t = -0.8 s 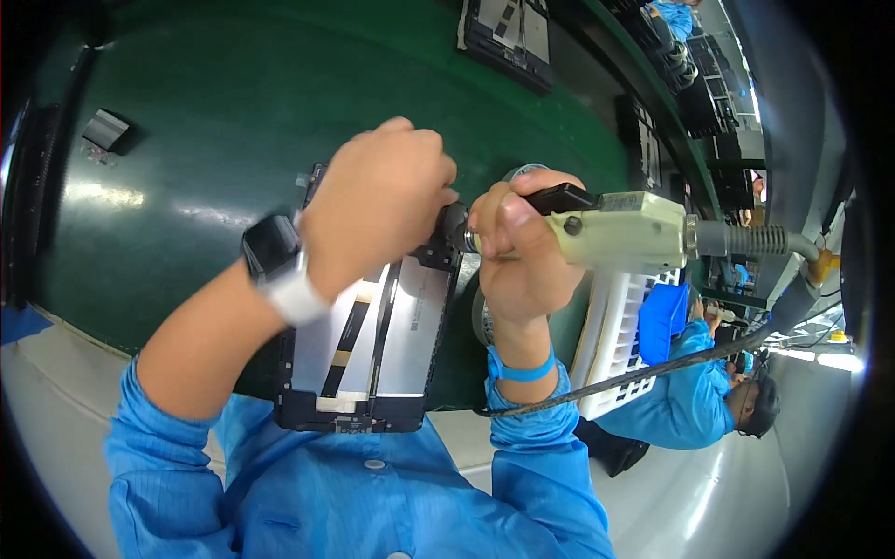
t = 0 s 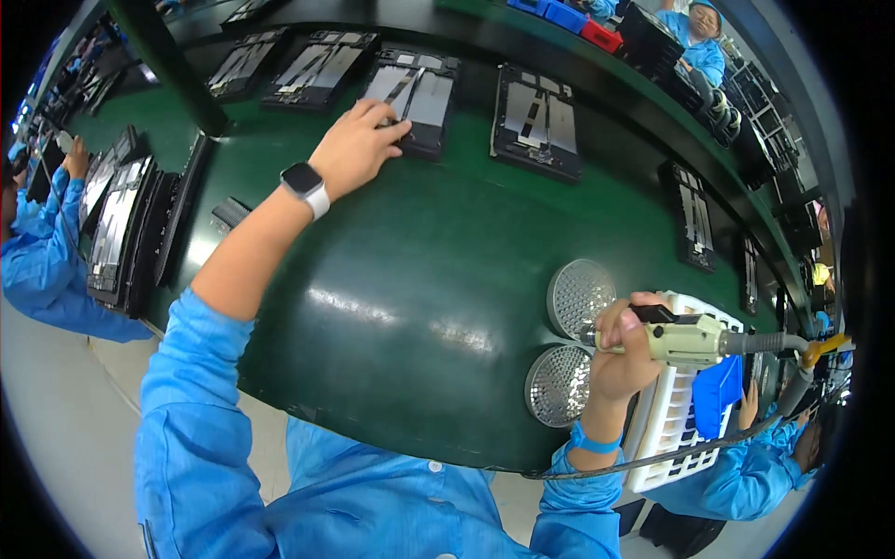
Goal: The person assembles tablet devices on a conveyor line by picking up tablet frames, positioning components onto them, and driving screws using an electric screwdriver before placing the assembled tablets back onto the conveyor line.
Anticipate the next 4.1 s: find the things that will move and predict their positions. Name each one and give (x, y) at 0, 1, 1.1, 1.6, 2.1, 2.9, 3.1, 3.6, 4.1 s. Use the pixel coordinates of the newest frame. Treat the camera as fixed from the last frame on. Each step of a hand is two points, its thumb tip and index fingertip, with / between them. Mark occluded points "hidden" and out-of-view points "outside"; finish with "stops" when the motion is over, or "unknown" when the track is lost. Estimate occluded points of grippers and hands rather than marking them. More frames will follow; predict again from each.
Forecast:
pale green electric screwdriver: (678, 340) (683, 346) (694, 335) (685, 285) (660, 266) (697, 327) (689, 332) (700, 331) (634, 283)
black tablet frame with silver panel: (410, 98) (352, 96) stops
black tablet frame with silver panel: (319, 67) (401, 128) (425, 220) (446, 289) (446, 289) (446, 289) (446, 289) (441, 288) (427, 383)
small black component: hidden hidden hidden hidden (259, 215) (378, 234) (486, 194) (494, 258) (500, 313)
left hand: (394, 153)/(406, 128) (348, 195)/(351, 162) (372, 288)/(366, 235) (260, 252)/(271, 219) (248, 216)/(252, 203) (376, 241)/(387, 225) (485, 212)/(484, 194) (506, 203)/(498, 193) (499, 292)/(498, 287)
right hand: (628, 316)/(641, 296) (639, 320)/(651, 304) (643, 309)/(656, 290) (636, 260)/(639, 252) (608, 246)/(615, 241) (644, 296)/(650, 272) (630, 304)/(639, 281) (649, 301)/(657, 281) (567, 262)/(570, 244)

